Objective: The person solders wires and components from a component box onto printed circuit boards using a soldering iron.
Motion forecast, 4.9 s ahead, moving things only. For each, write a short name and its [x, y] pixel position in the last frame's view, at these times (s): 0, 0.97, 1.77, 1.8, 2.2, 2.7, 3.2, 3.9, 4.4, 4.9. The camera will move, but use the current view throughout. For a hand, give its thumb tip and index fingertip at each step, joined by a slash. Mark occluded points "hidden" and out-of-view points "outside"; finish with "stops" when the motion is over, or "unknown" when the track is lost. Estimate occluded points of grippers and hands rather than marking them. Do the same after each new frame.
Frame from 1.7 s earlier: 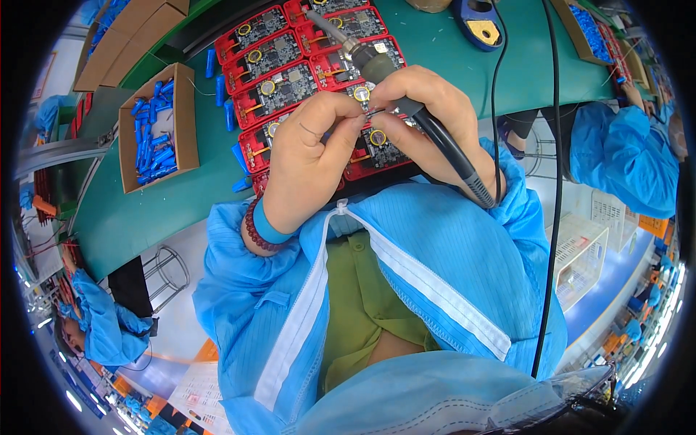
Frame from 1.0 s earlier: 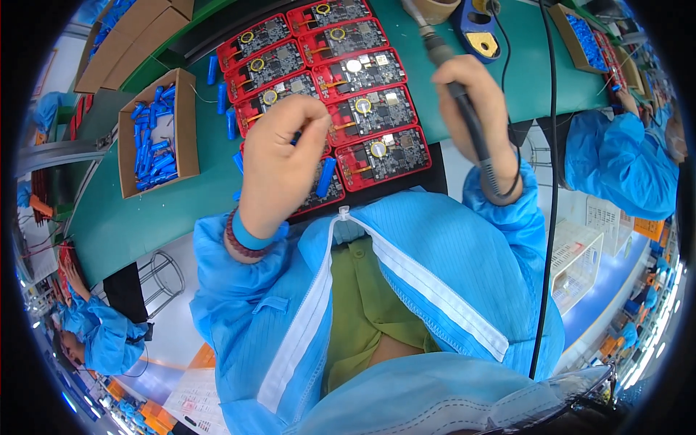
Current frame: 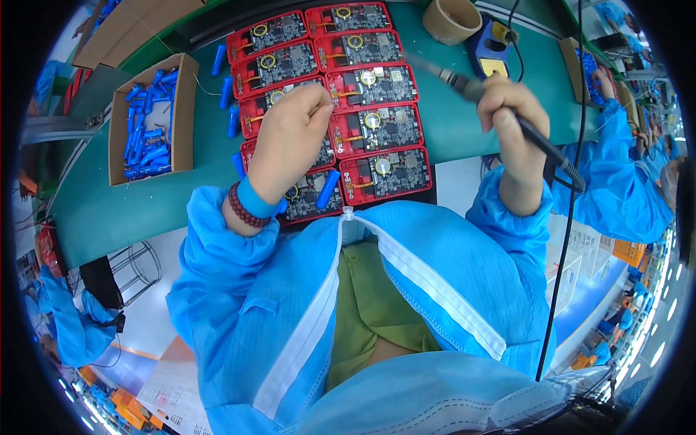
black soldering iron: [498, 107] [457, 143] [462, 140] [462, 140] [462, 141] [453, 141] [453, 144] [462, 143] [452, 140] [467, 143]
thin solder wire: [283, 96] [275, 135] [270, 139] stops
left hand: [327, 108]/[322, 109] [350, 117]/[344, 114] [349, 116]/[343, 114] [349, 115]/[343, 114] [350, 114]/[346, 110] [347, 117]/[343, 116] [348, 118]/[342, 116] [349, 113]/[347, 111] [353, 116]/[352, 113] [355, 114]/[349, 112]
right hand: [492, 115]/[483, 106] [430, 137]/[425, 135] [441, 138]/[434, 136] [443, 137]/[435, 135] [442, 137]/[434, 135] [431, 136]/[424, 133] [430, 141]/[423, 137] [441, 139]/[432, 136] [428, 134]/[422, 131] [445, 140]/[437, 136]

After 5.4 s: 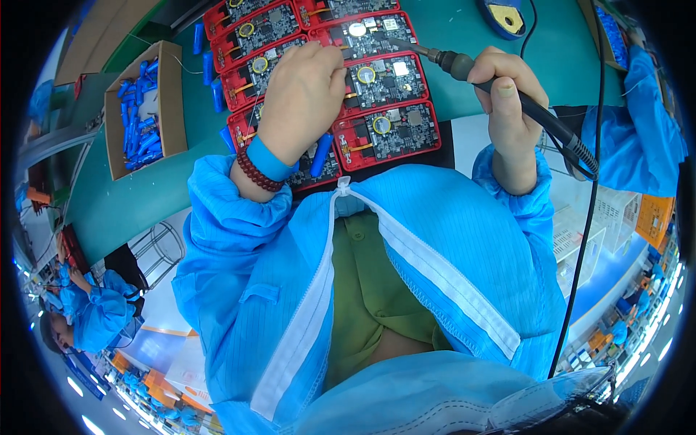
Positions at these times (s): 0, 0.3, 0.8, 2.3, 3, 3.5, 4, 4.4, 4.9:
black soldering iron: [509, 92] [524, 100] [528, 102] [404, 62] [399, 100] [370, 90] [398, 89] hidden [485, 18]
blue cylindrical battery: hidden hidden hidden [244, 143] [305, 158] hidden hidden hidden hidden
left hand: [339, 70]/[338, 65] [330, 40]/[334, 29] [343, 40]/[340, 34] [246, 93]/[265, 105] [324, 104]/[349, 135] [338, 86]/[335, 83] [297, 75]/[300, 74] [255, 50]/[260, 53] [308, 40]/[300, 44]
right hand: [494, 82]/[473, 77] [514, 87]/[491, 79] [517, 88]/[496, 79] [371, 102]/[370, 44] [356, 111]/[346, 82] [364, 84]/[346, 62] [387, 91]/[365, 66] unknown

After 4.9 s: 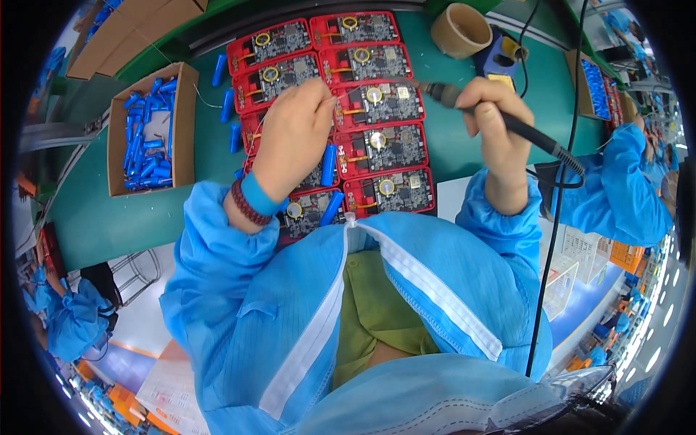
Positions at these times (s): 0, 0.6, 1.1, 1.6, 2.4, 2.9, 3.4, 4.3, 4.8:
black soldering iron: [492, 112] [459, 118] [452, 113] [455, 113] [447, 112] [474, 125] [502, 136] [507, 130] [420, 128]
left hand: [332, 102]/[323, 104] [351, 91]/[347, 91] [352, 88]/[344, 89] [352, 88]/[346, 88] [355, 91]/[352, 90] [353, 89]/[349, 89] [347, 86]/[341, 86] [121, 134]/[119, 134] [318, 119]/[322, 121]
right hand: [475, 104]/[461, 102] [437, 108]/[427, 107] [430, 103]/[420, 101] [435, 104]/[425, 102] [426, 104]/[417, 102] [457, 114]/[443, 108] [507, 124]/[485, 110] [524, 127]/[498, 110] [376, 152]/[390, 103]

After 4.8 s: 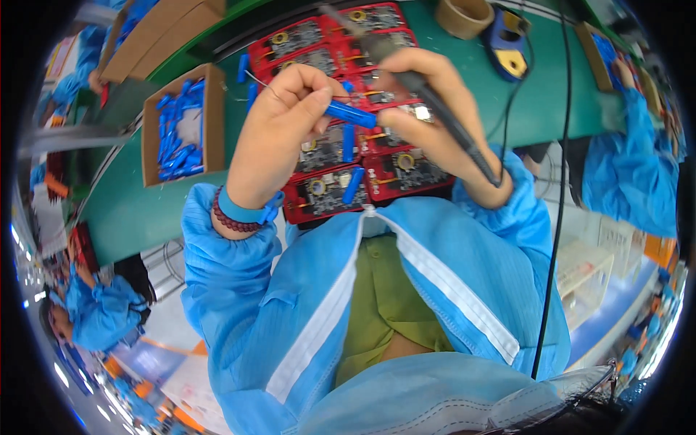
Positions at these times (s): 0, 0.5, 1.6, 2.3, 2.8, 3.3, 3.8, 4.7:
black soldering iron: [419, 87] [443, 96] [499, 65] [534, 12] [438, 40] [434, 37] [437, 36] hidden
thin solder wire: [270, 89] hidden hidden hidden [284, 85] hidden hidden hidden
blue cylindrical battery: [350, 113] hidden [288, 102] hidden hidden hidden hidden hidden
left hand: [327, 89]/[332, 91] [393, 105]/[391, 102] [270, 61]/[279, 62] [326, 49]/[325, 50] [348, 40]/[347, 43] stops
right hand: [382, 113]/[387, 66] [405, 105]/[408, 67] [478, 55]/[481, 41] outside [414, 34]/[409, 37] [410, 30]/[403, 34] [419, 25]/[408, 27] unknown

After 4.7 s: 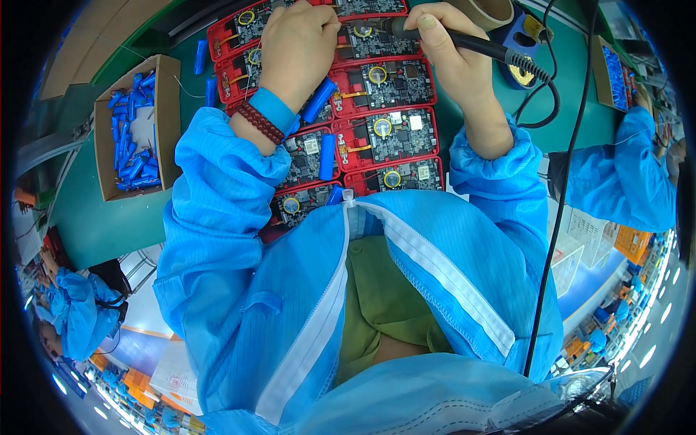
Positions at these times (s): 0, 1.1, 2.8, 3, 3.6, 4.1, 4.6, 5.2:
black soldering iron: hidden [507, 72] [426, 105] [413, 119] [430, 149] [397, 140] [507, 84] hidden
thin solder wire: hidden [238, 76] [202, 123] [290, 124] [311, 140] hidden hidden hidden
blue cylindrical battery: hidden hidden [259, 193] [317, 205] [323, 221] [319, 153] hidden hidden
left hand: [336, 23]/[333, 21] [315, 16]/[315, 15] [267, 119]/[274, 124] [350, 128]/[353, 132] [365, 166]/[363, 168] [351, 135]/[347, 130] [223, 78]/[224, 84] [279, 28]/[275, 31]

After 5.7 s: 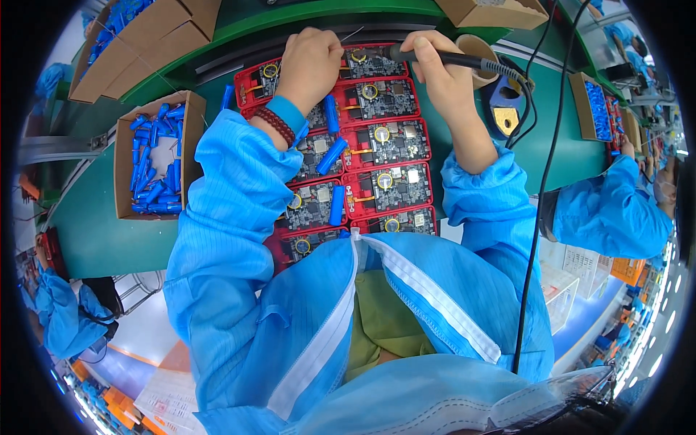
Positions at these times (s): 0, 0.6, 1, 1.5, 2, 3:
black soldering iron: [440, 57] [430, 55] [433, 58] [431, 57] [426, 57] [538, 221]
right hand: [417, 41]/[403, 47] [405, 45]/[396, 49] [408, 46]/[399, 50] [412, 43]/[398, 47] [407, 45]/[394, 48] [527, 202]/[529, 198]

